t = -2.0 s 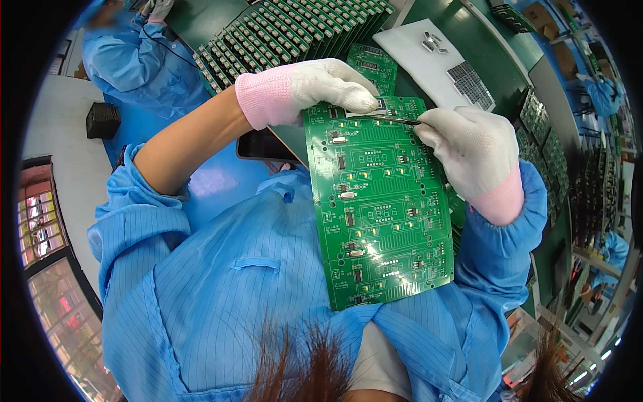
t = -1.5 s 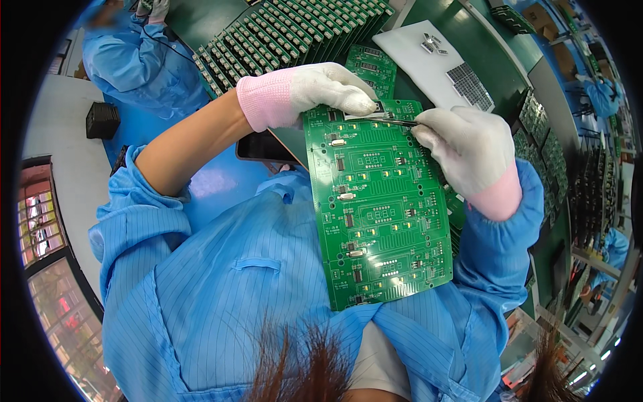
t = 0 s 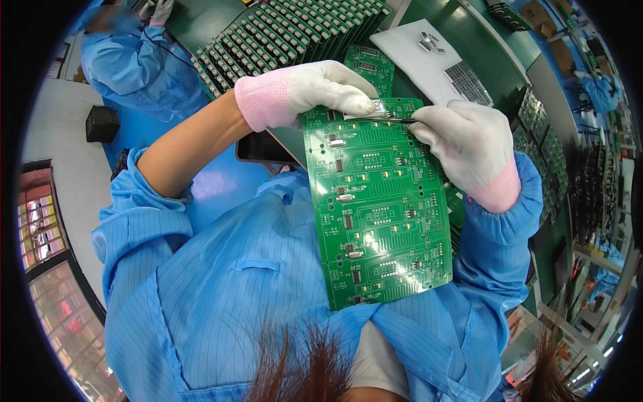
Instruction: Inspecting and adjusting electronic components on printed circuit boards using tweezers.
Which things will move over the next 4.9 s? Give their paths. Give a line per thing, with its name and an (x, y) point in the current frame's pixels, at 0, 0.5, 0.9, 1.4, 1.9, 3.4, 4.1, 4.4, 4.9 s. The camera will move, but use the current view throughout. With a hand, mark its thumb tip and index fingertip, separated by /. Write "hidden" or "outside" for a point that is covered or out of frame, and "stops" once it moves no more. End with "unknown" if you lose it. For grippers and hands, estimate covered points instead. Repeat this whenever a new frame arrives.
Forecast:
green circuit board panel: (378, 202) (382, 196) (403, 166) (400, 175) (403, 175) (373, 163) (391, 125) (373, 137) (323, 133)
black tweezers: (398, 120) (436, 110) (469, 102) (467, 124) (466, 131) hidden hidden hidden hidden
four-digit display module: (366, 110) (366, 108) (365, 81) (386, 89) (389, 93) (360, 87) (399, 75) (387, 91) (331, 95)
left hand: (375, 111)/(353, 126) (381, 107)/(364, 123) (375, 82)/(371, 97) (375, 89)/(388, 79) (374, 96)/(388, 87) (360, 92)/(361, 95) (394, 76)/(395, 63) (366, 112)/(370, 99) (319, 117)/(321, 110)
right hand: (423, 133)/(425, 120) (424, 179)/(415, 154) (453, 127)/(421, 123) (451, 139)/(419, 138) (446, 151)/(419, 150) (430, 128)/(420, 129) (422, 104)/(413, 100) (407, 127)/(412, 119) (394, 125)/(409, 118)

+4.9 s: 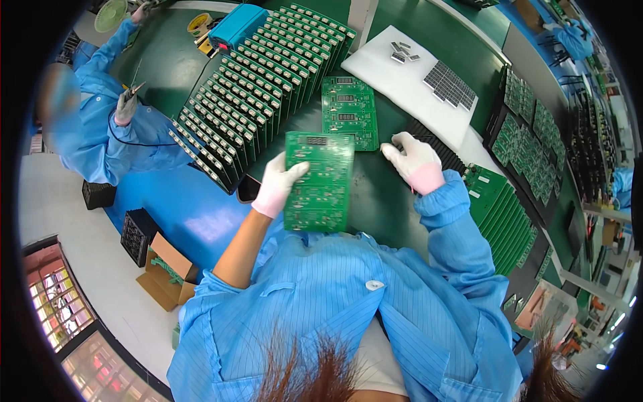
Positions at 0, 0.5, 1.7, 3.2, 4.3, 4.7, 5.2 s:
green circuit board panel: (318, 182) (343, 179) (370, 240) (365, 140) (356, 164) (343, 169) (393, 181)
four-digit display module: (316, 141) (359, 124) (392, 160) (363, 81) (354, 92) (332, 98) (409, 108)
four-digit display module: hidden hidden hidden hidden (423, 103) (428, 100) (441, 165)
left hand: (310, 168)/(310, 157) (340, 153)/(344, 133) (371, 205)/(372, 194) (343, 152)/(339, 128) (332, 185)/(324, 146) (315, 180)/(309, 144) (369, 178)/(374, 147)
right hand: (386, 155)/(399, 142) (373, 136)/(375, 124) (410, 176)/(413, 174) (431, 92)/(441, 96) (430, 103)/(431, 101) (430, 109)/(433, 106) (446, 179)/(450, 161)

